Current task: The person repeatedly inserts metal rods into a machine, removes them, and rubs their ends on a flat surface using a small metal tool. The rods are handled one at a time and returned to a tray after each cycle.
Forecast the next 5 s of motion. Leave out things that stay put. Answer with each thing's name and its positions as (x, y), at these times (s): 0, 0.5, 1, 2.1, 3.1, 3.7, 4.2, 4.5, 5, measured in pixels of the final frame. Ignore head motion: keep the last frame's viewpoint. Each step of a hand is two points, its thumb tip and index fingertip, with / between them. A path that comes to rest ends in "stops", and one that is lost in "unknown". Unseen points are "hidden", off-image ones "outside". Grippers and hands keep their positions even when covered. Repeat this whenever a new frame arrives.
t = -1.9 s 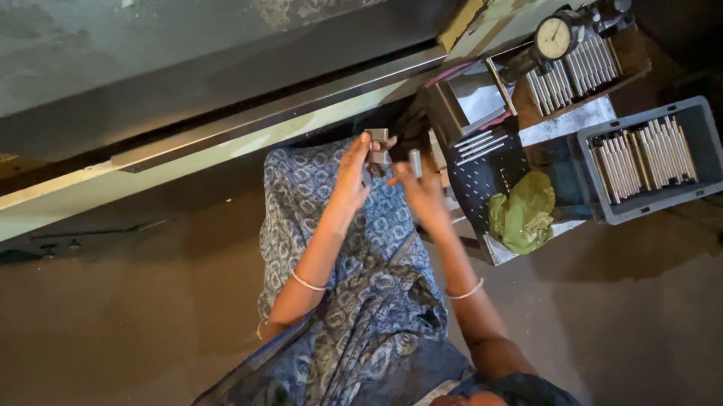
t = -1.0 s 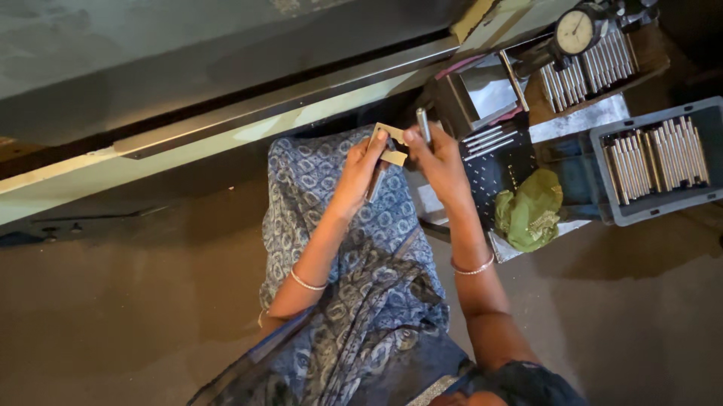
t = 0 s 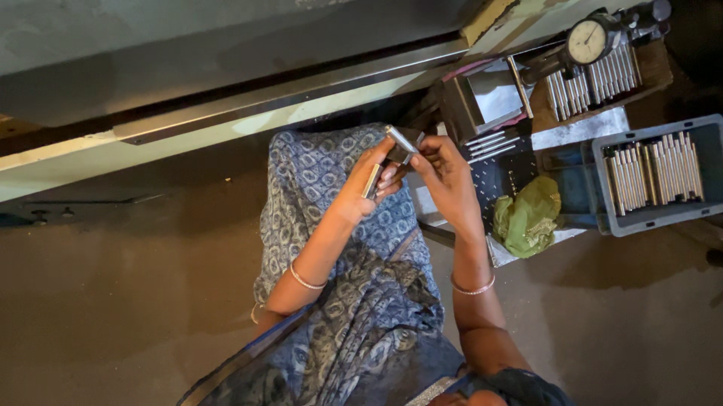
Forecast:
steel rod: (402, 141) (435, 123) (384, 153) hidden (544, 103) (559, 91) (567, 90) (605, 104) (667, 73)
C-shaped metal snap gauge: (402, 155) (405, 155) (388, 169) (530, 80) stops
flat metal gauge plate: (372, 180) (388, 188) hidden (573, 80) hidden hidden hidden hidden hidden
left hand: (387, 139)/(393, 160) (398, 142)/(407, 165) (377, 133)/(392, 124) (403, 152)/(410, 150) (402, 156)/(410, 155) (409, 158)/(416, 156) (411, 159)/(418, 158) (435, 160)/(442, 159) (506, 169)/(512, 174)
right hand: (414, 157)/(417, 147) (422, 137)/(420, 144) (379, 171)/(393, 158) (575, 90)/(589, 81) (519, 111)/(528, 103) (540, 90)/(555, 83) (544, 88)/(557, 82) (593, 105)/(595, 104) (672, 61)/(692, 45)

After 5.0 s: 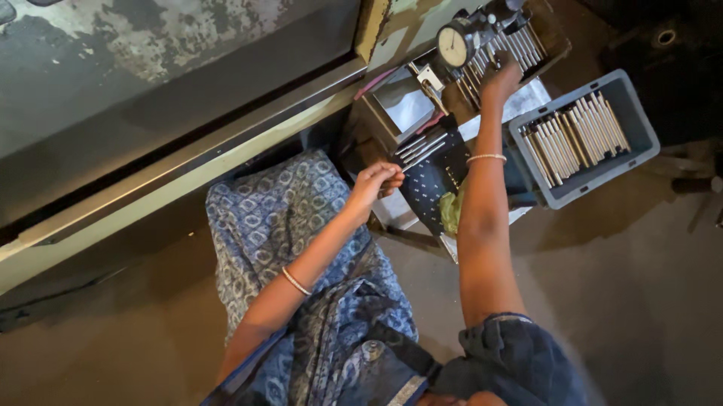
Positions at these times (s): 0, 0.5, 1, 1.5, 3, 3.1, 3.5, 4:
steel rod: (424, 157) (424, 157) (424, 157) (423, 157) outside outside outside outside
left hand: (392, 167)/(399, 170) (403, 160)/(409, 157) (405, 147)/(404, 146) (361, 160)/(365, 150) unknown
right hand: (494, 46)/(501, 31) (505, 51)/(508, 43) (444, 128)/(454, 129) (401, 158)/(403, 157) outside outside outside outside

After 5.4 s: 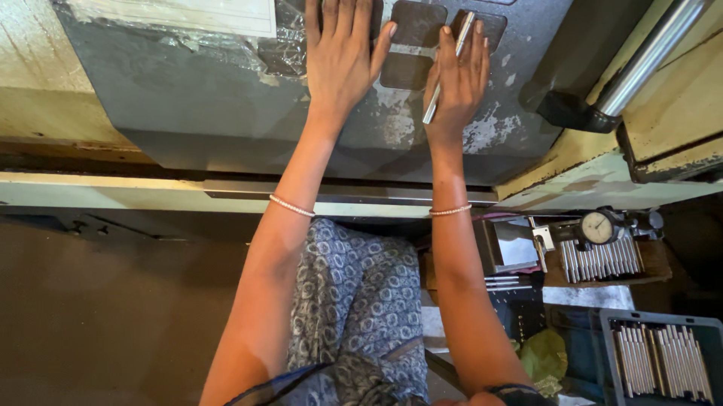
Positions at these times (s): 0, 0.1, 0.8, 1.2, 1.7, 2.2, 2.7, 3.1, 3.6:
left hand: (392, 24)/outside (392, 25)/outside (385, 26)/outside (384, 28)/outside (382, 28)/outside (381, 26)/outside (378, 29)/(354, 0) (378, 28)/outside unknown
right hand: (440, 55)/(447, 28) (439, 56)/(447, 28) (435, 56)/(440, 31) (435, 58)/(439, 34) (433, 61)/(437, 35) stops

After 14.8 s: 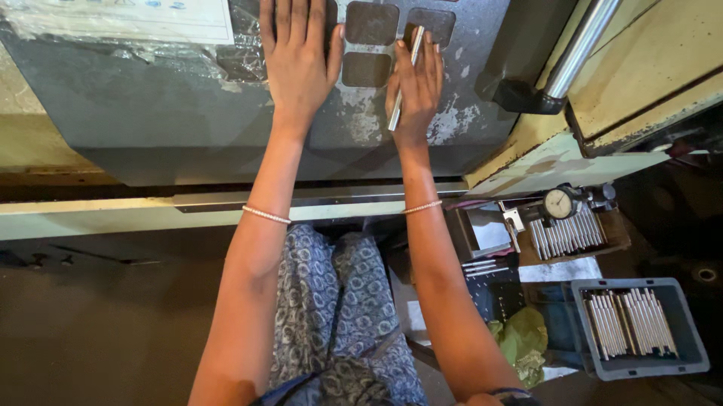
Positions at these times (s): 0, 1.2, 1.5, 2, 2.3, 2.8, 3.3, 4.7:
steel rod: (406, 79) (403, 79) (403, 79) (403, 81) (402, 82) (400, 80) (434, 143) (445, 191)
left hand: (336, 26)/outside (335, 25)/outside (336, 26)/outside (334, 26)/outside (333, 28)/outside (333, 34)/outside (330, 40)/outside (353, 94)/(340, 53)
right hand: (399, 66)/(400, 42) (399, 68)/(398, 43) (398, 67)/(397, 42) (398, 68)/(397, 43) (397, 69)/(396, 45) (395, 68)/(394, 44) (447, 128)/(431, 117) (459, 189)/(448, 172)

